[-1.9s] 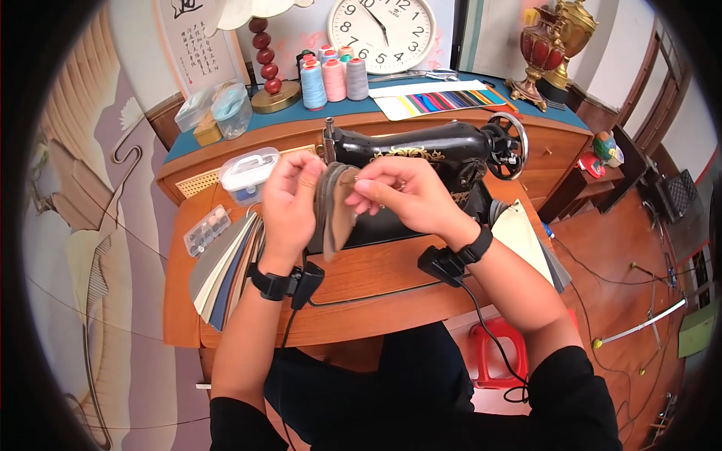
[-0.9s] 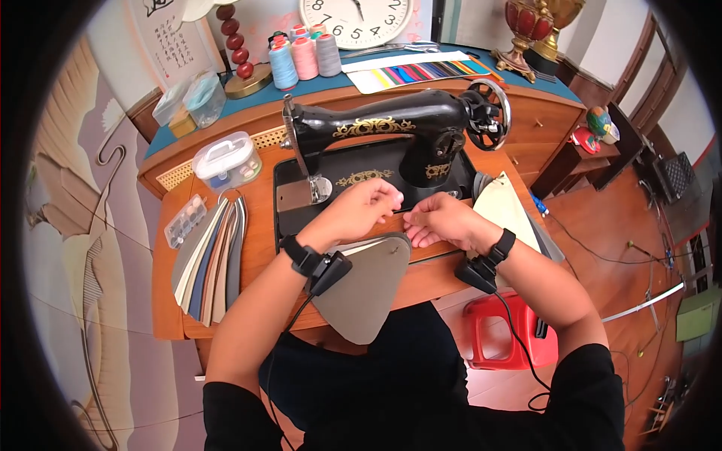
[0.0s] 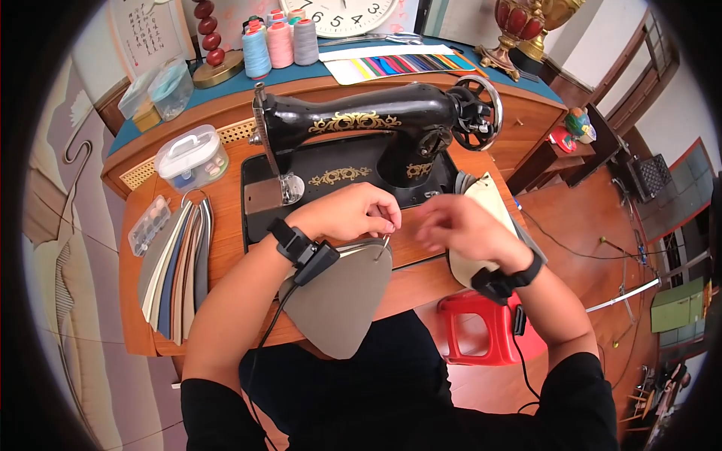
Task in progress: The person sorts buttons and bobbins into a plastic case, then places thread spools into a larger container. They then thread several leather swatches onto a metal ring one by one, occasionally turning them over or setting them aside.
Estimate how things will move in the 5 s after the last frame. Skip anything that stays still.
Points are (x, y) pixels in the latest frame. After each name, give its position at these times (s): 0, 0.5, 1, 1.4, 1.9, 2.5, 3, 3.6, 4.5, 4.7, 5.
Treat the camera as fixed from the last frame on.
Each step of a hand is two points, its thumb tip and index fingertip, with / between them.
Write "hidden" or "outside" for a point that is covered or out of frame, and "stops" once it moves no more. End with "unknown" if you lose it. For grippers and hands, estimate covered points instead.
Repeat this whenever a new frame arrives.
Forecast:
cream leather swatch: (490, 209) (490, 209) (467, 248) (420, 259) (414, 265) (409, 267) (407, 273) (402, 272) (404, 279) stops
right hand: (427, 231)/(420, 220) (492, 191)/(496, 181) (484, 195)/(488, 190) (416, 211)/(424, 210) (404, 228)/(400, 223) (408, 218)/(403, 215) (404, 218)/(398, 217) (402, 231)/(394, 223) (407, 231)/(402, 225) (405, 230)/(407, 225) (406, 225)/(407, 225)

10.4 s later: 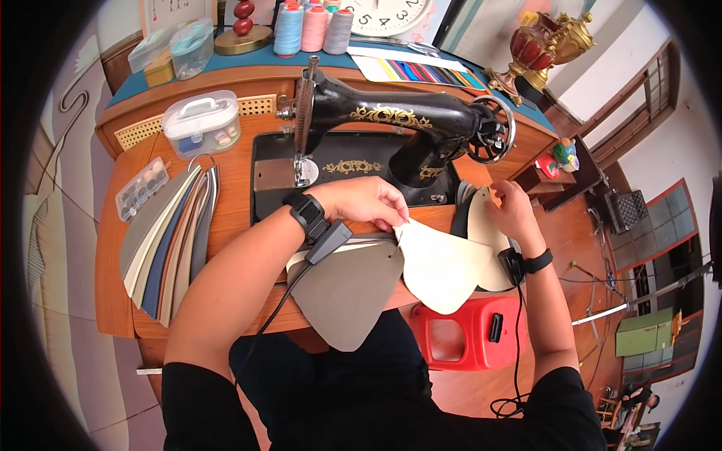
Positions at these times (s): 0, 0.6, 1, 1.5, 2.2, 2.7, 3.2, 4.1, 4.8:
cream leather swatch: (442, 266) (442, 264) (442, 266) (418, 290) (416, 293) (417, 292) (418, 291) (423, 292) hidden
cream leather swatch: (486, 235) (502, 228) (559, 227) (436, 268) (437, 271) (435, 272) (441, 269) (451, 262) (430, 280)
glossy black leather swatch: hidden (497, 232) (497, 232) (497, 232) (497, 232) (497, 232) (497, 232) (490, 227) (472, 268)
right hand: (489, 202)/(492, 188) (522, 189)/(524, 186) (567, 190)/(564, 178) (418, 223)/(418, 216) (415, 230)/(415, 218) (415, 229)/(417, 220) (432, 225)/(428, 216) (505, 192)/(512, 190) (443, 218)/(446, 213)

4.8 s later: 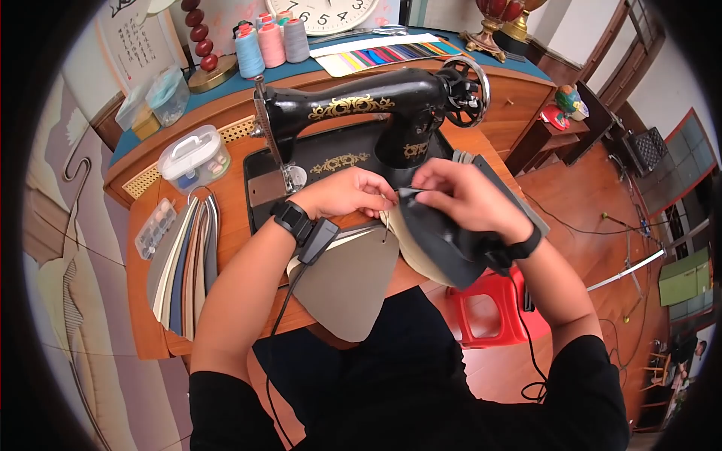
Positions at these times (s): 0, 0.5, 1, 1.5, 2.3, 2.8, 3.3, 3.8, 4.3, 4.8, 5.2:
cream leather swatch: (420, 259) (408, 261) (448, 237) (486, 213) (469, 215) (471, 214) (469, 214) hidden hidden hidden hidden
glossy black leather swatch: (443, 240) (431, 246) (431, 247) (430, 250) (433, 243) (436, 243) (432, 244) (439, 286) stops
dark charcoal leather swatch: (502, 192) (502, 192) (502, 192) (502, 192) (502, 192) (472, 196) (458, 172) (392, 249) (382, 245) (387, 245) (389, 245)
right hand: (425, 193)/(426, 187) (412, 210)/(410, 200) (406, 215)/(406, 199) (400, 213)/(401, 198) (484, 163)/(488, 151) (488, 175)/(495, 168) (515, 136)/(516, 128) (414, 207)/(409, 198) (405, 204)/(404, 195) (403, 201)/(406, 193) (419, 191)/(422, 186)

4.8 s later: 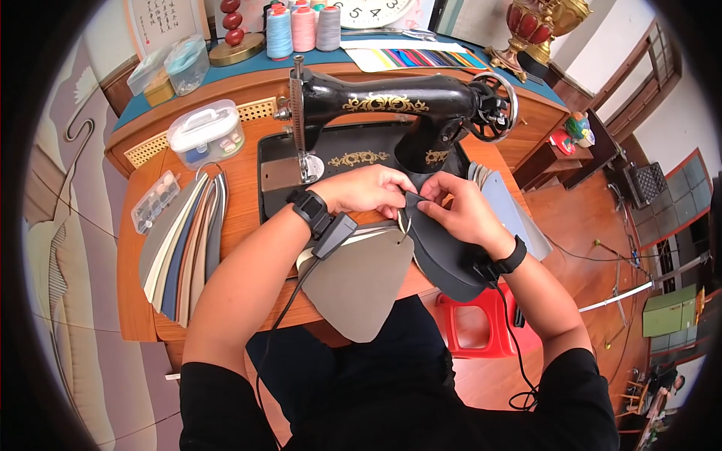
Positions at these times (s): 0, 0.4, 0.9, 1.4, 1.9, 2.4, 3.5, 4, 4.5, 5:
dark charcoal leather swatch: (449, 250) (450, 249) (456, 243) (441, 245) (426, 247) (429, 251) (432, 277) stops
light blue leather swatch: (510, 212) (510, 212) (503, 216) (521, 198) (463, 242) (460, 242) (445, 251) (452, 247) stops
gray and tan leather swatch: hidden hidden hidden (495, 194) (495, 194) (495, 194) (495, 194) (495, 194) (498, 205) (554, 188)
right hand: (423, 206)/(426, 198) (439, 198)/(443, 193) (500, 183)/(506, 179) (548, 153)/(551, 150) (450, 192)/(451, 184) (434, 204)/(426, 196) (422, 212)/(421, 200) (456, 195)/(452, 183) (503, 191)/(507, 184) (573, 170)/(577, 164)

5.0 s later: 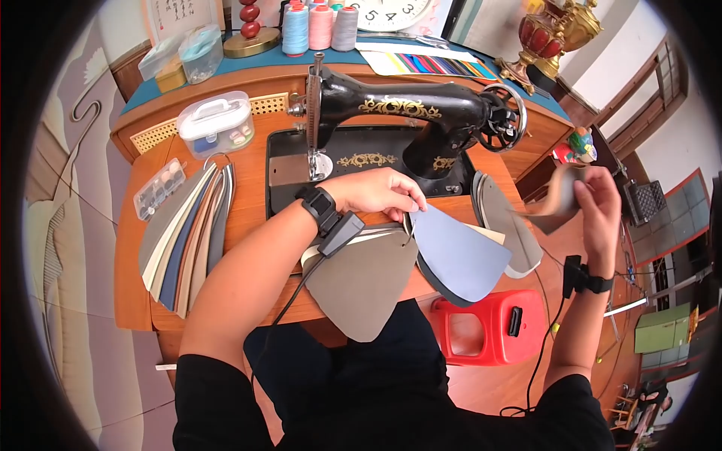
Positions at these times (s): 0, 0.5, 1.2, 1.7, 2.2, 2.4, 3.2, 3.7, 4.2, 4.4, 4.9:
light blue leather swatch: (460, 254) hidden hidden hidden hidden (482, 236) (487, 240) (488, 241) hidden hidden hidden
gray and tan leather swatch: (558, 200) (454, 257) (459, 258) (460, 260) (460, 260) (462, 259) (469, 258) (469, 259) (451, 295) stops
gray leather swatch: (509, 229) (509, 229) (509, 229) (509, 229) (509, 229) (509, 229) (505, 216) (558, 231) (458, 257) stops
left hand: (416, 207)/(422, 212) (415, 206)/(422, 210) (412, 207)/(423, 209) (413, 207)/(421, 210) (413, 198)/(424, 201) (416, 206)/(425, 206) (416, 209)/(423, 210) (416, 210)/(424, 211) (414, 208)/(423, 209) (414, 209)/(424, 209) (420, 193)/(428, 197)
right hand: (577, 183)/(581, 178) (440, 213)/(439, 205) (435, 216)/(433, 205) (436, 223)/(432, 210) (435, 220)/(433, 208) (473, 199)/(473, 190) (505, 195)/(512, 189) (558, 191)/(552, 191) (434, 215)/(436, 212) (431, 213)/(435, 208) (435, 211)/(441, 203)

